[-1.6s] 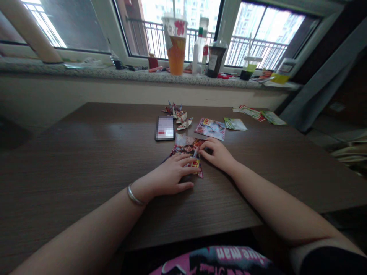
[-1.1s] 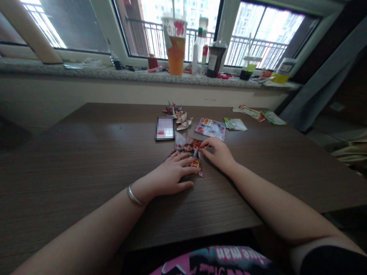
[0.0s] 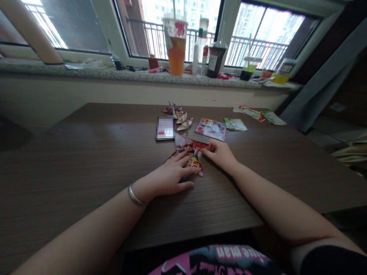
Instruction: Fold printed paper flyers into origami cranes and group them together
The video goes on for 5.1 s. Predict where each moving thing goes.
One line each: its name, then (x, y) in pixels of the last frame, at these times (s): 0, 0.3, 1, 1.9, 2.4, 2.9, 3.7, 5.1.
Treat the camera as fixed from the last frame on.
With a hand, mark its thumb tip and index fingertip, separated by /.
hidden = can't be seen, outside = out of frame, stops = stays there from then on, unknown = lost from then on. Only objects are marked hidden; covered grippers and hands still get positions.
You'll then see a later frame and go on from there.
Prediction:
left hand: (192, 185)/(202, 171) (193, 183)/(202, 171) (189, 171)/(194, 142) (189, 168)/(192, 138) (188, 159)/(188, 139) (191, 159)/(188, 151) (192, 157)/(188, 152) (191, 158)/(192, 156)
right hand: (201, 150)/(205, 152) (203, 150)/(207, 152) (202, 149)/(205, 151) (201, 152)/(201, 152) (198, 159)/(197, 151) (197, 157)/(195, 154) (197, 156)/(195, 155) (199, 156)/(198, 157)

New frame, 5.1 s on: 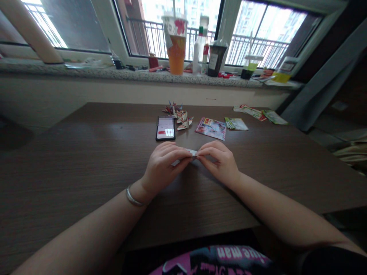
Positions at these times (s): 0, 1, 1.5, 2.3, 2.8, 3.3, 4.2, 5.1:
left hand: (190, 159)/(191, 157) (191, 158)/(189, 158) (188, 157)/(188, 159) (189, 158)/(189, 161) (186, 157)/(186, 161) (189, 158)/(189, 160) (186, 158)/(186, 161) (180, 157)/(177, 160)
right hand: (199, 157)/(197, 158) (197, 158)/(197, 159) (198, 159)/(196, 159) (198, 160)/(196, 160) (199, 157)/(198, 156) (197, 160)/(195, 160) (200, 158)/(199, 158) (206, 159)/(206, 160)

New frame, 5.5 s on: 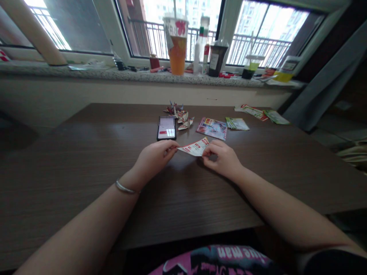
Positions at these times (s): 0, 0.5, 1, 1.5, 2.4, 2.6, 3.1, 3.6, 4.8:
left hand: (176, 149)/(178, 149) (180, 151)/(180, 151) (181, 150)/(182, 148) (184, 157)/(189, 153) (183, 166)/(190, 164) (185, 171)/(194, 166) (185, 172)/(198, 168) (187, 174)/(199, 169) (189, 176)/(199, 166)
right hand: (205, 157)/(205, 158) (202, 157)/(200, 158) (206, 149)/(202, 141) (202, 158)/(201, 160) (200, 163)/(196, 162) (199, 162)/(194, 161) (199, 157)/(198, 157) (200, 151)/(201, 150) (200, 144)/(201, 141)

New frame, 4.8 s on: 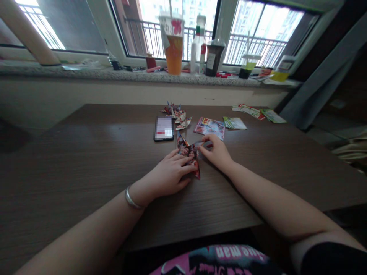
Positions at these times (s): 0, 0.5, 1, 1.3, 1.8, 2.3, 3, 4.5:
colorful printed paper flyer: (190, 153) (189, 152) (189, 152) (189, 152) (191, 160) (191, 165) (187, 159) (188, 152)
left hand: (189, 180)/(200, 170) (192, 179)/(198, 166) (194, 178)/(197, 165) (191, 175)/(197, 166) (192, 173)/(191, 156) (193, 182)/(194, 144) (189, 167)/(190, 142) (188, 159)/(189, 141)
right hand: (199, 147)/(201, 143) (198, 145)/(197, 141) (196, 147)/(197, 142) (196, 146)/(202, 149) (197, 147)/(202, 150) (195, 156)/(198, 155) (197, 154)/(198, 149) (196, 155)/(192, 154)

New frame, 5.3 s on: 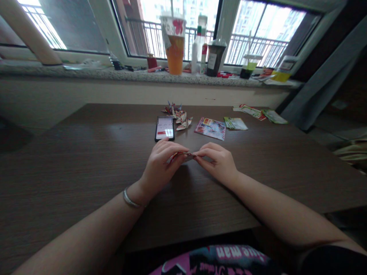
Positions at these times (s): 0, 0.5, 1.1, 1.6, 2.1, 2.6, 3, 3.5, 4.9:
left hand: (186, 155)/(187, 153) (185, 156)/(188, 150) (187, 155)/(188, 153) (186, 156)/(188, 154) (188, 159)/(188, 159) (186, 158)/(189, 158) (188, 158)/(188, 159) (187, 159)/(188, 161) (186, 161)/(185, 164)

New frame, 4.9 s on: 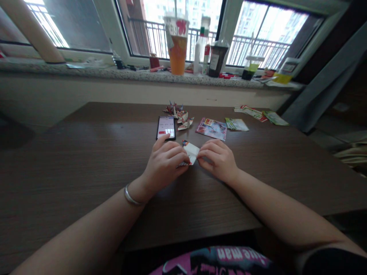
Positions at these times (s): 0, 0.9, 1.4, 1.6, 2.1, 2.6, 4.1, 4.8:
colorful printed paper flyer: (191, 153) (190, 147) (192, 143) (191, 144) (191, 143) (190, 142) (191, 149) (190, 149)
left hand: (188, 160)/(187, 163) (182, 154)/(184, 155) (181, 149)/(183, 148) (182, 150)/(184, 150) (184, 152)/(187, 152) (182, 147)/(173, 138) (189, 157)/(191, 155) (193, 161)/(192, 152)
right hand: (199, 157)/(197, 159) (201, 156)/(199, 158) (201, 148)/(199, 154) (202, 144)/(199, 153) (203, 147)/(206, 152) (202, 148)/(206, 152) (195, 154)/(200, 156) (191, 161)/(194, 155)

